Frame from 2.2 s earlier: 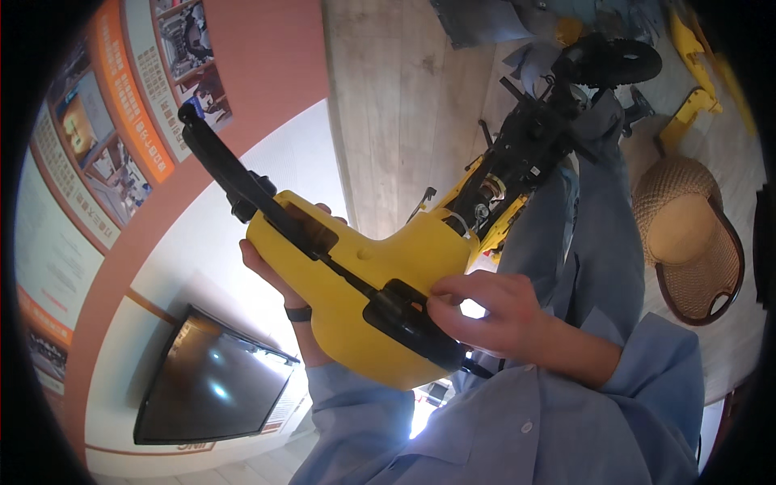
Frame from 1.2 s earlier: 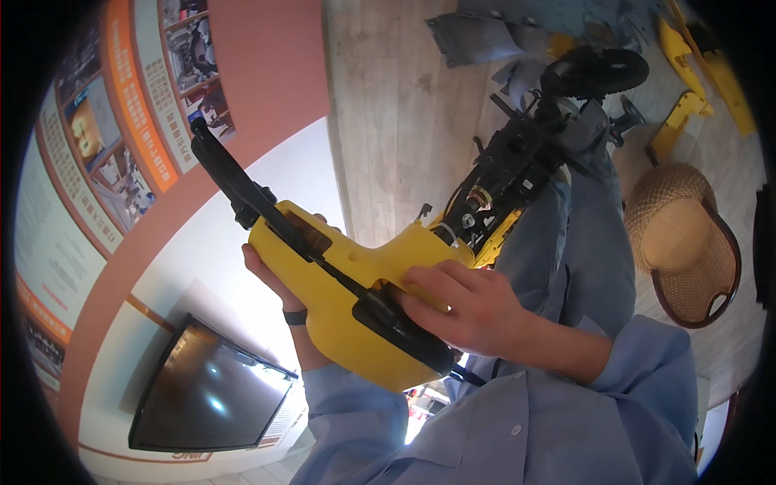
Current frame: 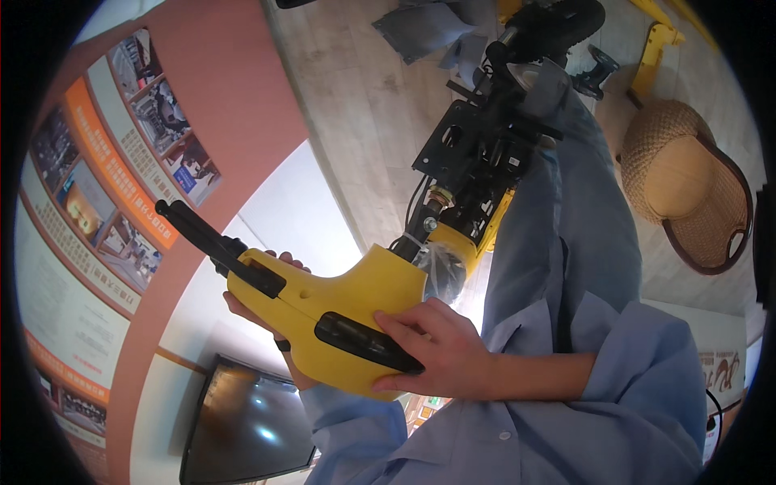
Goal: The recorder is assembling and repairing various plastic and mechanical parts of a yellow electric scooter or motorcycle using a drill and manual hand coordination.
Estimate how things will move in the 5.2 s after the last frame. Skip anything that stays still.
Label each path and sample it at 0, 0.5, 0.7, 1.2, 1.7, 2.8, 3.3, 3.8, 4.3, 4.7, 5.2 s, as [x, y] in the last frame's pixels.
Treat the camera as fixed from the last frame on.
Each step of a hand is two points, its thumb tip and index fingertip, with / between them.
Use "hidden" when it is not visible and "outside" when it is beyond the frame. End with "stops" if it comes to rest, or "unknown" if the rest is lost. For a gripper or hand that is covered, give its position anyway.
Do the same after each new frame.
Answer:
yellow upper handlebar cover: [327, 354] [328, 352] [326, 346] [339, 351] [348, 327] [366, 280] [391, 233] [391, 218] [395, 260] [383, 239] [368, 252]
yellow lower handlebar cover: [366, 286] [365, 282] [363, 280] [374, 283] [387, 274] [418, 247] hidden hidden hidden hidden hidden
left hand: [217, 289]/[261, 254] [222, 294]/[258, 253] [224, 289]/[257, 248] [314, 308]/[306, 271] [309, 282]/[313, 267] [272, 311]/[260, 306] [387, 254]/[416, 221] [409, 242]/[413, 223] [396, 259]/[427, 236] [380, 290]/[419, 264] [379, 293]/[412, 268]
right hand: [386, 385]/[384, 318] [370, 382]/[374, 311] [369, 376]/[374, 307] unknown

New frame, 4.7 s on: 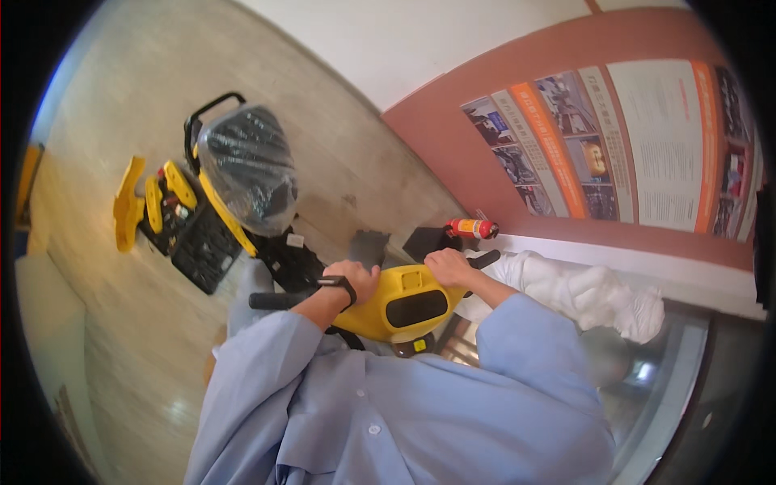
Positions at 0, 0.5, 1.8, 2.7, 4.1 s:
yellow upper handlebar cover: [406, 303] [413, 303] [386, 283] [397, 286] [376, 242]
left hand: [378, 267]/[358, 277] [378, 265]/[364, 278] [375, 259]/[339, 256] [358, 261]/[370, 250] [308, 237]/[303, 231]
right hand: [429, 262]/[431, 266] [430, 259]/[433, 265] [432, 238]/[438, 233] [344, 295]/[342, 289] [340, 289]/[340, 282]

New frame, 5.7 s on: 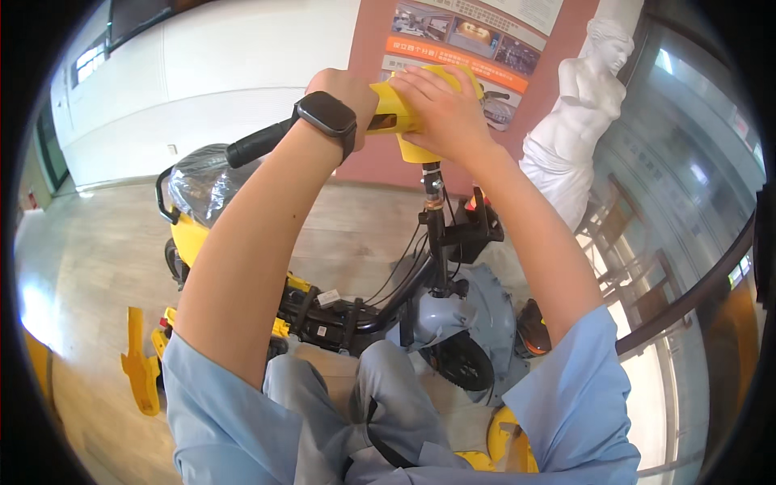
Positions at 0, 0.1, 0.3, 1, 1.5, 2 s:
left hand: [348, 120]/[345, 113] [349, 122]/[344, 113] [344, 133]/[335, 99] [360, 114]/[361, 92] [358, 117]/[363, 85] [281, 353]/[274, 345]
right hand: [409, 129]/[396, 79] [409, 127]/[396, 83] [403, 120]/[393, 82] [414, 109]/[400, 72] [425, 117]/[412, 61] [420, 130]/[404, 64]

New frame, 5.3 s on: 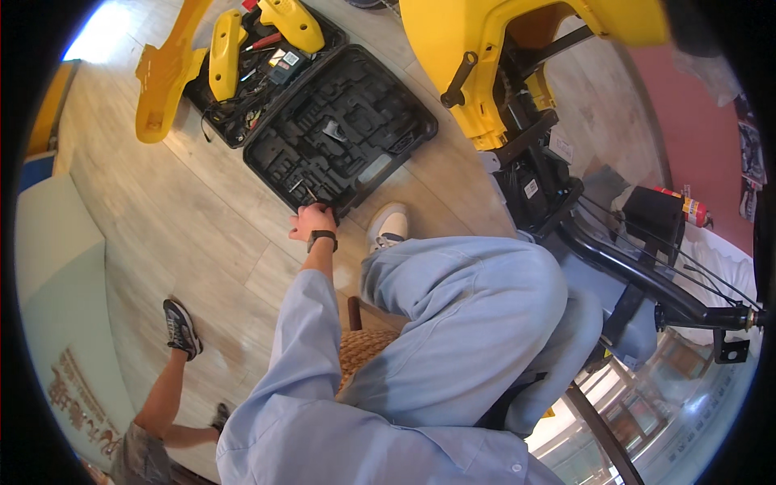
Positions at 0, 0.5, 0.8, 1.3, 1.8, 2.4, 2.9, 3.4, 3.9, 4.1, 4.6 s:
small dark screw: hidden [348, 211] [443, 304] hidden hidden hidden hidden hidden hidden hidden hidden
left hand: [330, 209]/[325, 207] [342, 215]/[344, 204] [424, 319]/[431, 285] unknown

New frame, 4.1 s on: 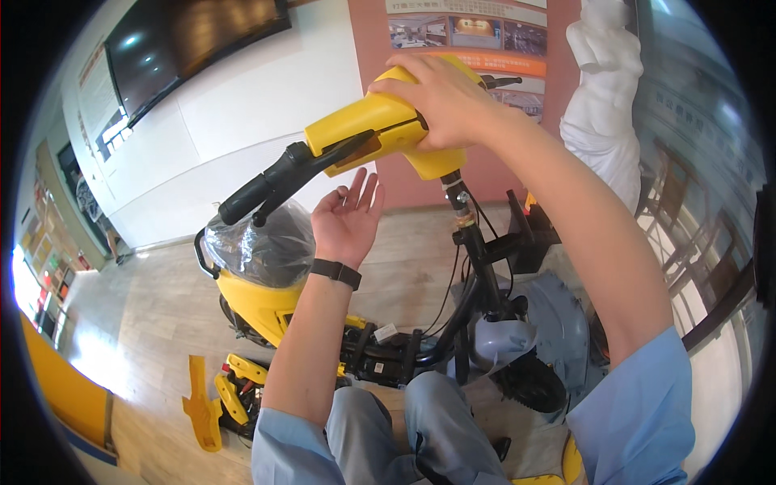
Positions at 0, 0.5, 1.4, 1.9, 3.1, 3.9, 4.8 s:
yellow upper handlebar cover: [388, 103] [392, 97] [396, 95] [408, 92] stops
yellow lower handlebar cover: [422, 153] [418, 162] [435, 187] [442, 179] stops
black and red cordless drill: [500, 449] [500, 449] [500, 449] [500, 449] [494, 448] [476, 470] [473, 457]
small dark screw: [342, 190] [345, 189] [371, 206] hidden hidden [347, 449] [355, 461]
left hand: [342, 194]/[345, 193] [344, 188]/[344, 189] [370, 205]/[374, 207] [371, 314]/[374, 318] [403, 461]/[410, 457] [343, 457]/[352, 439] [346, 474]/[355, 455]
right hand: [417, 136]/[376, 87] [419, 135]/[378, 87] [438, 135]/[400, 89] [504, 416]/[508, 410] [491, 451]/[495, 440] outside/[467, 479] [476, 477]/[456, 480]

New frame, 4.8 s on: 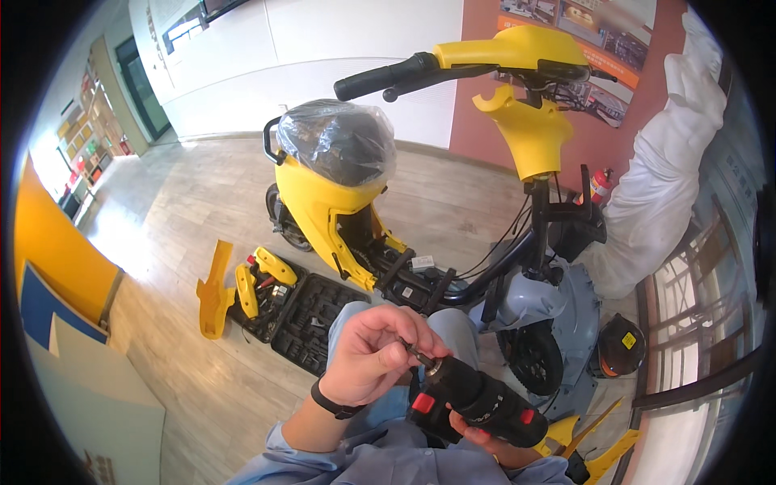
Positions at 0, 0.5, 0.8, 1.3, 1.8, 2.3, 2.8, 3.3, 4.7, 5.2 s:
yellow lower handlebar cover: [531, 131] [531, 131] [531, 131] [531, 131] [531, 131] [531, 131] [526, 137] [532, 118] [527, 152] [528, 154]
black and red cordless drill: [473, 400] [465, 398] [467, 396] [476, 388] [676, 306] [655, 238] [643, 232] [630, 233] [630, 241] [631, 243]
small dark screw: [405, 343] [396, 330] [403, 331] [414, 319] [580, 209] [606, 181] [584, 184] [572, 182] [582, 195] [588, 196]
left hand: [395, 352]/[402, 340] [388, 338]/[396, 333] [382, 335]/[408, 332] [392, 328]/[425, 313] [458, 194]/[463, 184] [499, 134]/[472, 136] [511, 119]/[490, 111] [490, 100]/[488, 92] [494, 160]/[479, 125] [500, 138]/[487, 128]
right hand: [464, 426]/[444, 423] [452, 408]/[454, 383] [450, 410]/[454, 384] [450, 388]/[435, 396] [532, 347]/[527, 300] [561, 285]/[560, 244] [552, 289]/[548, 248] [543, 286]/[538, 245] [546, 289]/[542, 253] [550, 289]/[546, 254]

